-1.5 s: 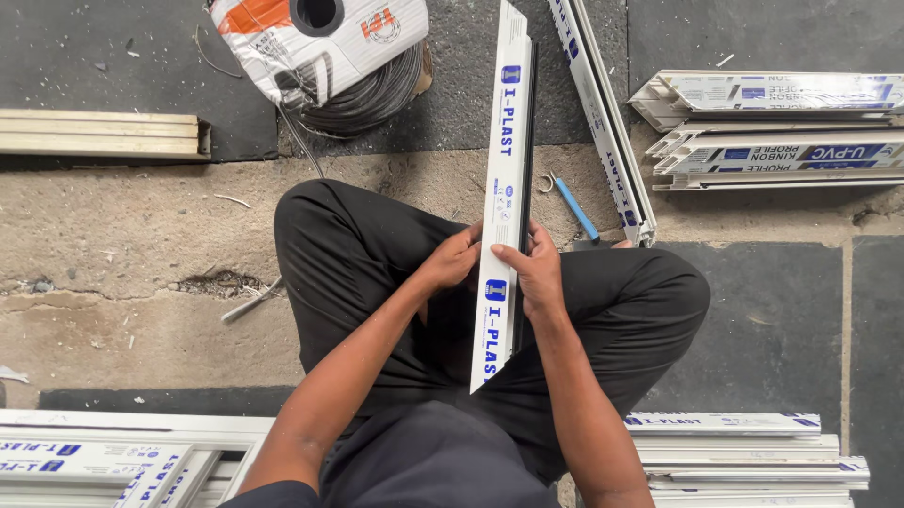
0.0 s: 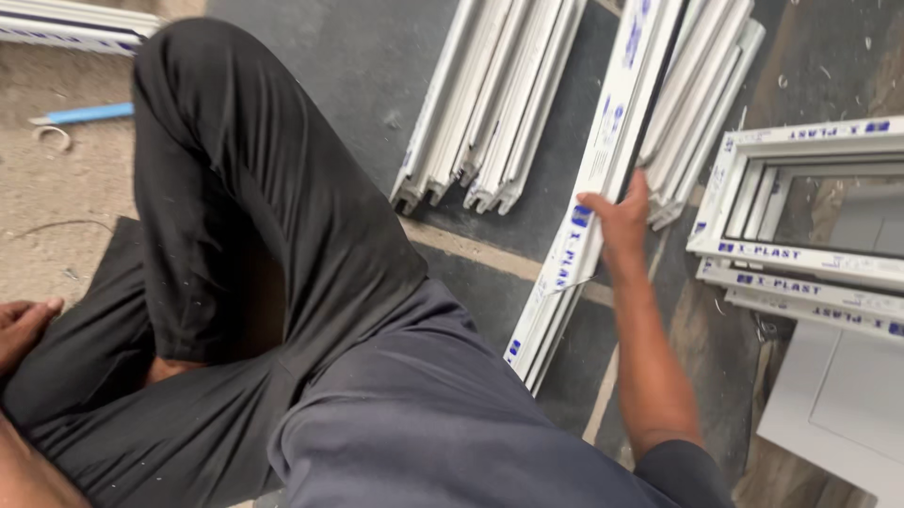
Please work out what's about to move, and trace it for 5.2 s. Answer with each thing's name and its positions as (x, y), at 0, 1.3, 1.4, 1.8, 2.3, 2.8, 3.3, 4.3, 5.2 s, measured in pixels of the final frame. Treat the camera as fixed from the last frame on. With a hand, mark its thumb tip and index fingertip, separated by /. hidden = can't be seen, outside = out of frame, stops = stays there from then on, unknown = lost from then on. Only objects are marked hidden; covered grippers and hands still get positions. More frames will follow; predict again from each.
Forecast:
white I-PLAST mitred profile: (613, 134) (552, 200) (518, 71) stops
left hand: (69, 279)/(65, 305) (65, 282)/(53, 326) (63, 294)/(33, 332) (70, 276)/(44, 294) (97, 225)/(62, 226) (114, 224)/(80, 228) (110, 220)/(72, 221) stops
right hand: (582, 196)/(608, 169) (515, 247)/(559, 223) (518, 248)/(557, 222) (466, 96)/(489, 48) outside outside outside outside outside

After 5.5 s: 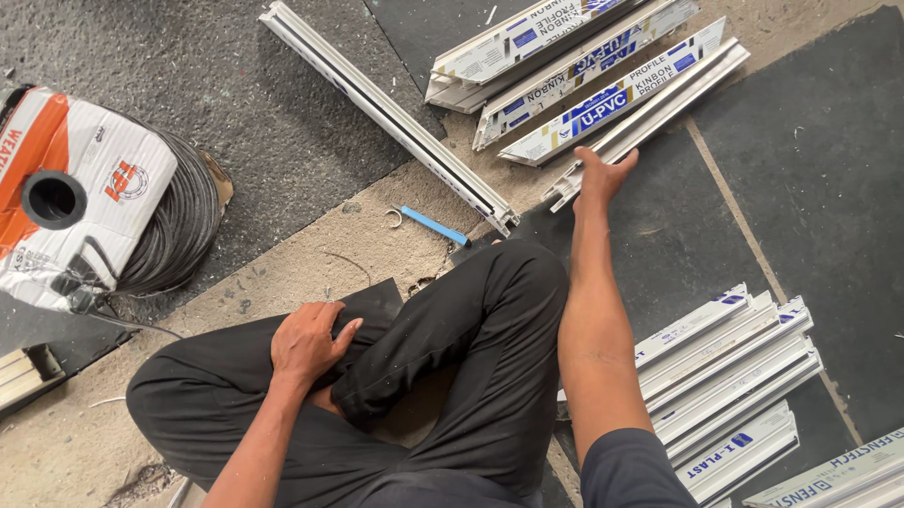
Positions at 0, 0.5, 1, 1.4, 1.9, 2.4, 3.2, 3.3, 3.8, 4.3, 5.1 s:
white U-PVC Kinbon profile: (648, 123) (652, 124) (650, 142) (654, 134) (654, 134) (654, 134) (654, 134) (654, 134) (654, 134) (654, 134) (629, 123)
white U-PVC Kinbon profile: (617, 96) (617, 96) (617, 96) (617, 96) (619, 85) (637, 87) (619, 95) (619, 95) (612, 107) stops
right hand: (580, 147)/(639, 145) (584, 150)/(650, 149) (590, 174)/(635, 174) (543, 121)/(589, 106) (536, 128)/(579, 101) (575, 121)/(584, 118) (551, 143)/(588, 123) (552, 141)/(594, 117) (542, 149)/(593, 122) (558, 159)/(601, 134) (555, 150)/(621, 113)

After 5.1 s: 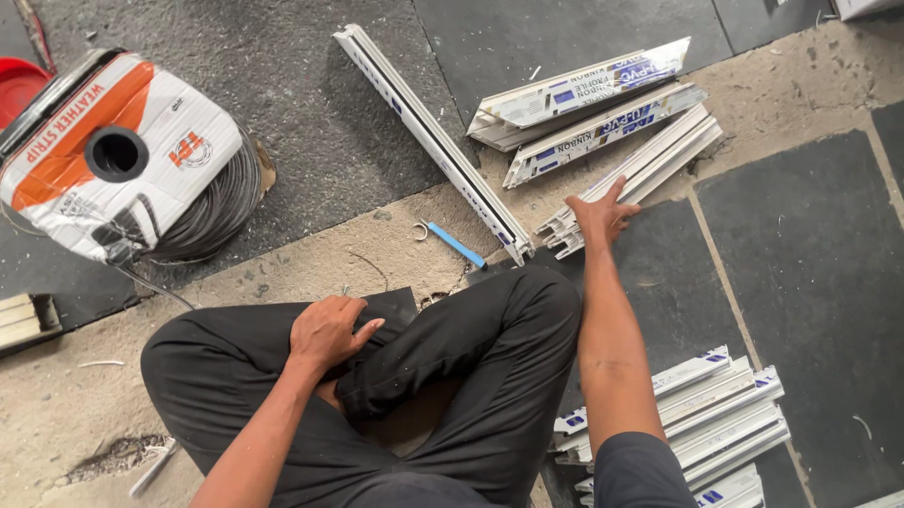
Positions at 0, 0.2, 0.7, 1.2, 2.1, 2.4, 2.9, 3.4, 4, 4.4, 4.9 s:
white U-PVC Kinbon profile: (640, 185) (650, 174) (474, 97) (330, 146) (328, 155) stops
white U-PVC Kinbon profile: (626, 169) (635, 160) (459, 96) (314, 153) (309, 166) stops
grey weather strip length: (160, 289) (160, 289) (160, 289) (160, 289) (160, 289) (160, 289) (142, 321) outside (181, 23) (208, 99) (250, 186)
left hand: (381, 322)/(361, 308) (386, 321)/(366, 307) (396, 312)/(374, 300) (394, 311)/(374, 302) (381, 324)/(366, 316) (358, 316)/(347, 314) (108, 257)/(123, 261) outside (288, 69)/(301, 61) (234, 137)/(239, 138) (107, 273)/(128, 255)
right hand: (570, 197)/(633, 175) (602, 189)/(662, 166) (488, 184)/(486, 134) (357, 230)/(359, 174) (465, 234)/(471, 228) (459, 222)/(467, 208) (418, 223)/(420, 206) (412, 213)/(415, 195) (337, 174)/(352, 125) (173, 96)/(170, 86) (360, 121)/(366, 128)

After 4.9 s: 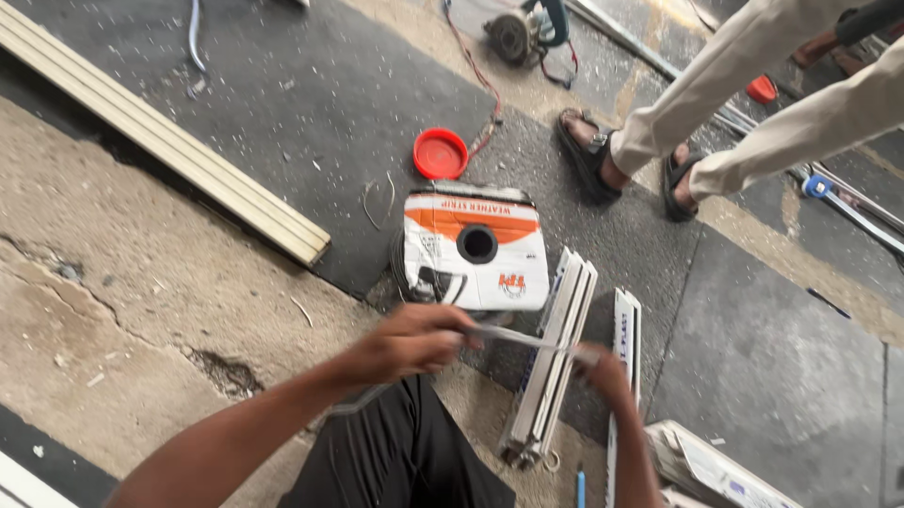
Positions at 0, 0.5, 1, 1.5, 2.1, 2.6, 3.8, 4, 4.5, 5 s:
grey weather strip length: (508, 336) (444, 441) (351, 200) (702, 469) (359, 301) (415, 358) (648, 265) (598, 506) (402, 450) (353, 309)
left hand: (451, 343)/(470, 345) (398, 427)/(429, 415) (347, 159)/(348, 147) (715, 465)/(732, 459) (135, 97)/(130, 100) (408, 349)/(408, 292) (691, 242)/(718, 237) outside (303, 423)/(314, 413) outside
right hand: (577, 350)/(572, 354) (414, 434)/(407, 445) (466, 459)/(471, 423) (696, 408)/(770, 427) (530, 420)/(529, 420) (407, 432)/(410, 423) (525, 421)/(540, 396) (553, 424)/(607, 404) (442, 501)/outside (539, 363)/(528, 359)

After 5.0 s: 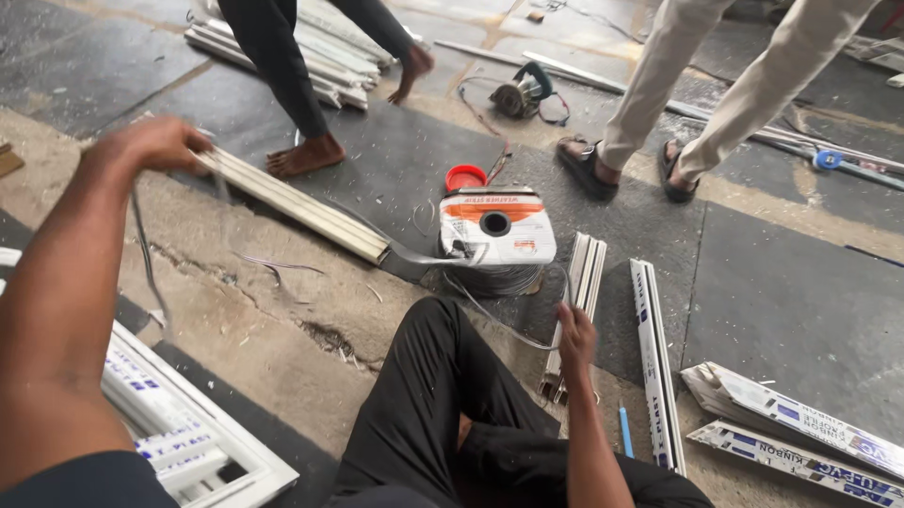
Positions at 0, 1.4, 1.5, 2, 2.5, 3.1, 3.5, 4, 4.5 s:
grey weather strip length: (410, 257) (526, 285) (529, 294) (497, 304) (473, 287) (465, 395) (435, 362) (446, 375) (434, 369)
left hand: (206, 165)/(220, 150) (479, 253)/(466, 211) (461, 255)/(451, 218) (417, 276)/(404, 255) (329, 220)/(319, 224) (539, 375)/(539, 354) (544, 375)/(551, 366) (562, 364)/(560, 360) (568, 363)/(575, 357)
right hand: (557, 301)/(551, 305) (607, 342)/(607, 329) (611, 347)/(613, 334) (595, 354)/(598, 346) (599, 355)/(600, 347) (556, 378)/(552, 368) (557, 380)/(552, 371) (569, 362)/(565, 353) (587, 354)/(582, 346)

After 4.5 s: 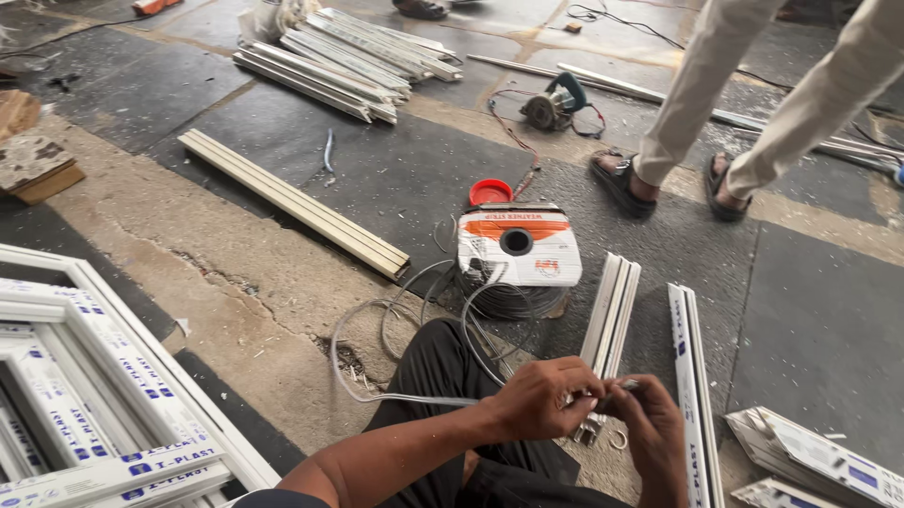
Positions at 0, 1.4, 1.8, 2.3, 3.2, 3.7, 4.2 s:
grey weather strip length: (445, 401) (504, 418) (587, 429) (566, 434) (525, 496) (532, 486) (533, 489)
left hand: (591, 406)/(599, 400) (644, 467)/(650, 460) (633, 412)/(633, 405) (628, 411)/(631, 400) (539, 416)/(532, 410) (581, 402)/(583, 380) (574, 424)/(589, 396)
right hand: (616, 394)/(611, 385) (630, 395)/(622, 387) (631, 397)/(621, 389) (636, 402)/(628, 395) (646, 429)/(652, 418) (603, 432)/(615, 430) (604, 435)/(617, 437)

